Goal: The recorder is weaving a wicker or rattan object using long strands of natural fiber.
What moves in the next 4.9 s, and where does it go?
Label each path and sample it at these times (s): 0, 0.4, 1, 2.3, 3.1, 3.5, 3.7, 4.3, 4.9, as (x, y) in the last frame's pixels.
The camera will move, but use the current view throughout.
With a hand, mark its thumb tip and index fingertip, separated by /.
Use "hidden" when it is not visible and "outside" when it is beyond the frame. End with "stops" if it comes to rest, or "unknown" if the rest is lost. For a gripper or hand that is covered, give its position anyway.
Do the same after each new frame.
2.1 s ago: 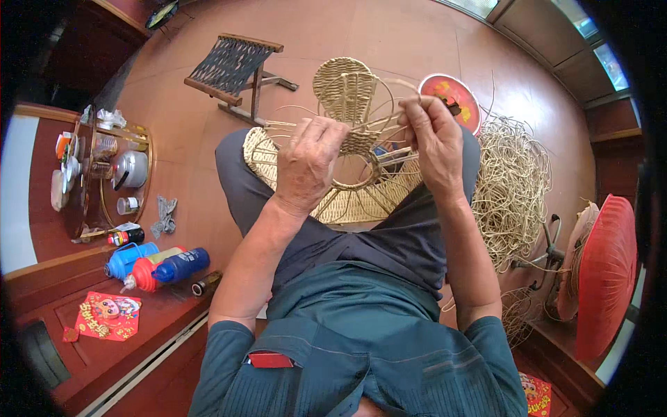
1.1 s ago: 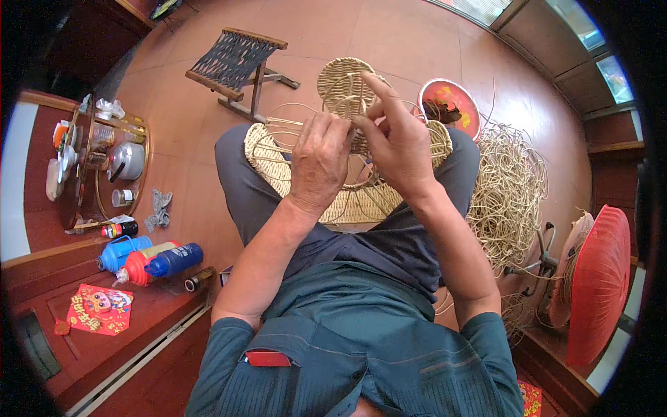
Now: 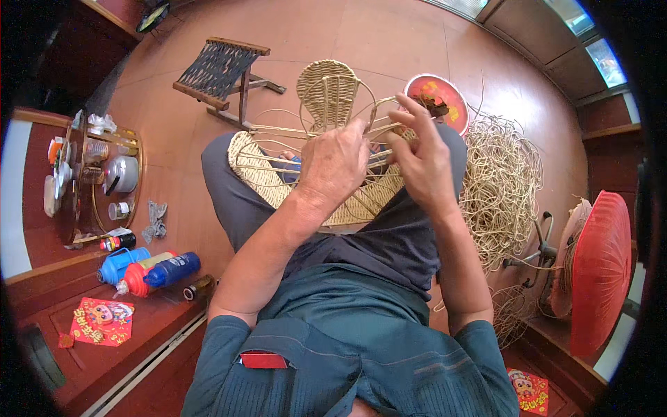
wicker weaving strand: (384, 101) (387, 116) (462, 141) (466, 121) (388, 122) (395, 115) (391, 107) (363, 114) (327, 73)
left hand: (363, 140)/(360, 132) (362, 140)/(357, 135) (367, 139)/(367, 133) (380, 138)/(376, 130) (354, 114)/(350, 111) (353, 118)/(352, 106) (351, 114)/(359, 96) (320, 127)/(327, 102) (323, 67)/(338, 67)
right hand: (390, 130)/(398, 99) (376, 124)/(395, 94) (554, 155)/(551, 137) (507, 129)/(504, 104) (364, 150)/(367, 122) (354, 146)/(350, 122) (354, 147)/(350, 126) (353, 149)/(348, 122) (330, 172)/(338, 120)

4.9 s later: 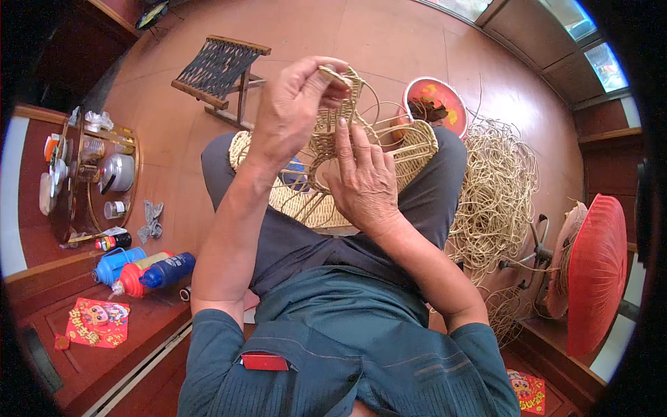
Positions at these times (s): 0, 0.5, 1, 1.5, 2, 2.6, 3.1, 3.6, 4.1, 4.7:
wicker weaving strand: (333, 74) (343, 91) (354, 84) (295, 124) (239, 147) (305, 102) (308, 100) (286, 131) (223, 109) (305, 108)
left hand: (330, 67)/(345, 68) (333, 97)/(337, 84) (336, 108)/(332, 95) (272, 125)/(273, 119) (170, 138)/(174, 152) (308, 113)/(304, 96) (309, 110)/(306, 94) (263, 158)/(272, 169) (233, 133)/(230, 118) (299, 110)/(311, 97)
right hand: (332, 173)/(342, 121) (336, 177)/(335, 125) (334, 171)/(338, 126) (338, 160)/(335, 128) (310, 138)/(320, 136) (307, 131)/(321, 137) (305, 133)/(318, 137) (305, 139)/(313, 131) (302, 132)/(315, 137) (312, 132)/(326, 132)

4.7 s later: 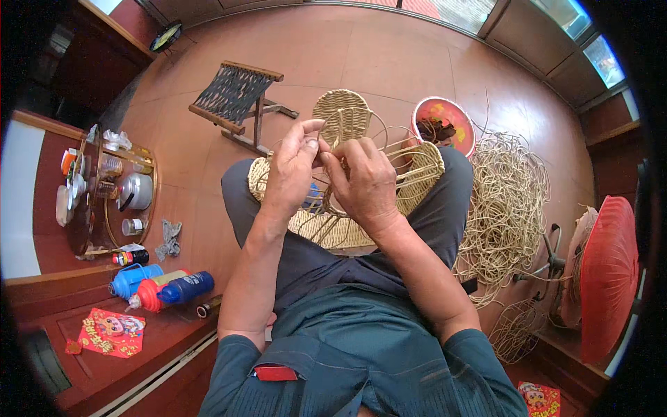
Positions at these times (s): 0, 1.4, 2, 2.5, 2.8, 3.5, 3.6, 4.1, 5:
wicker weaving strand: (318, 136) (344, 106) (349, 96) (390, 129) (419, 125) (396, 127) (379, 124) (436, 144) (401, 116)
left hand: (312, 137)/(323, 124) (346, 155)/(344, 150) (345, 159)/(344, 153) (361, 159)/(360, 155) (377, 154)/(371, 151) (381, 160)/(375, 154) (382, 160)/(378, 153) (377, 155)/(374, 151) (370, 136)/(372, 117)
right hand: (326, 158)/(338, 158) (368, 144)/(359, 103) (354, 141)/(353, 91) (426, 153)/(423, 140) (456, 132)/(455, 110) (403, 145)/(423, 112) (415, 151)/(426, 123) (450, 161)/(453, 138) (368, 173)/(368, 155)

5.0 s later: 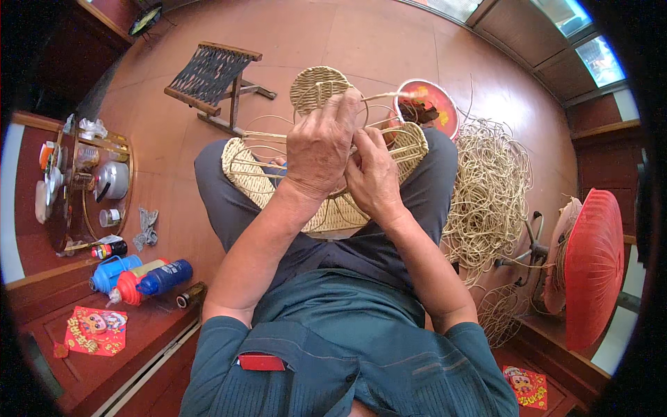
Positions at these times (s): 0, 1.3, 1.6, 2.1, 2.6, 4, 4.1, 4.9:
wicker weaving strand: (384, 95) (264, 104) (314, 81) (334, 77) (303, 109) (317, 88) (318, 92) (340, 114)
left hand: (351, 114)/(353, 94) (243, 94)/(264, 90) (327, 69)/(338, 63) (316, 102)/(307, 76) (291, 122)/(283, 128) (294, 125)/(301, 100) (294, 126)/(301, 100) (320, 133)/(321, 125)
right hand: (347, 153)/(348, 135) (328, 165)/(326, 126) (323, 171)/(329, 124) (325, 170)/(326, 126) (328, 166)/(326, 127) (302, 130)/(309, 125) (304, 122)/(302, 128) (347, 115)/(352, 111)

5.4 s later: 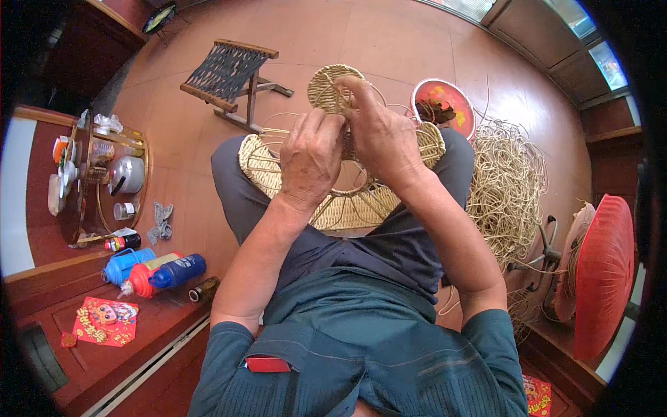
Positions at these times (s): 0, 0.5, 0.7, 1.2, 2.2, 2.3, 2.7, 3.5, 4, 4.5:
wicker weaving strand: (336, 89) (343, 94) (345, 95) (374, 132) (380, 114) (378, 114) (395, 124) (378, 130) (366, 120) (360, 118)
left hand: (341, 129)/(340, 121) (339, 129)/(340, 122) (340, 129)/(340, 123) (348, 133)/(348, 125) (375, 127)/(370, 124) (376, 129)/(370, 125) (376, 137)/(371, 130) (371, 130)/(366, 128) (357, 121)/(358, 116) (314, 113)/(315, 107)
right hand: (351, 115)/(346, 84) (353, 117)/(352, 77) (352, 121)/(359, 94) (384, 136)/(400, 128) (389, 114)/(393, 87) (386, 116)/(387, 87) (392, 132)/(395, 106) (390, 126)/(398, 98) (379, 127)/(381, 109) (373, 124)/(377, 114)

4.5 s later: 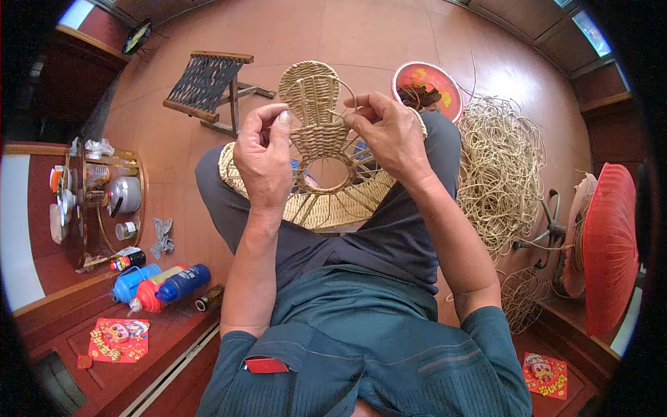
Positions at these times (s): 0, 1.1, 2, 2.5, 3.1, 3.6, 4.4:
left hand: (285, 114)/(286, 108) (310, 133)/(310, 126) (320, 116)/(320, 104) (328, 113)/(328, 106) (325, 113)/(330, 99) (326, 109)/(327, 101) (316, 122)/(317, 115)
right hand: (349, 116)/(353, 106) (351, 110)/(353, 97) (345, 111)/(346, 97) (343, 110)/(343, 98) (343, 109)/(341, 103) (342, 112)/(339, 106) (345, 115)/(343, 98)

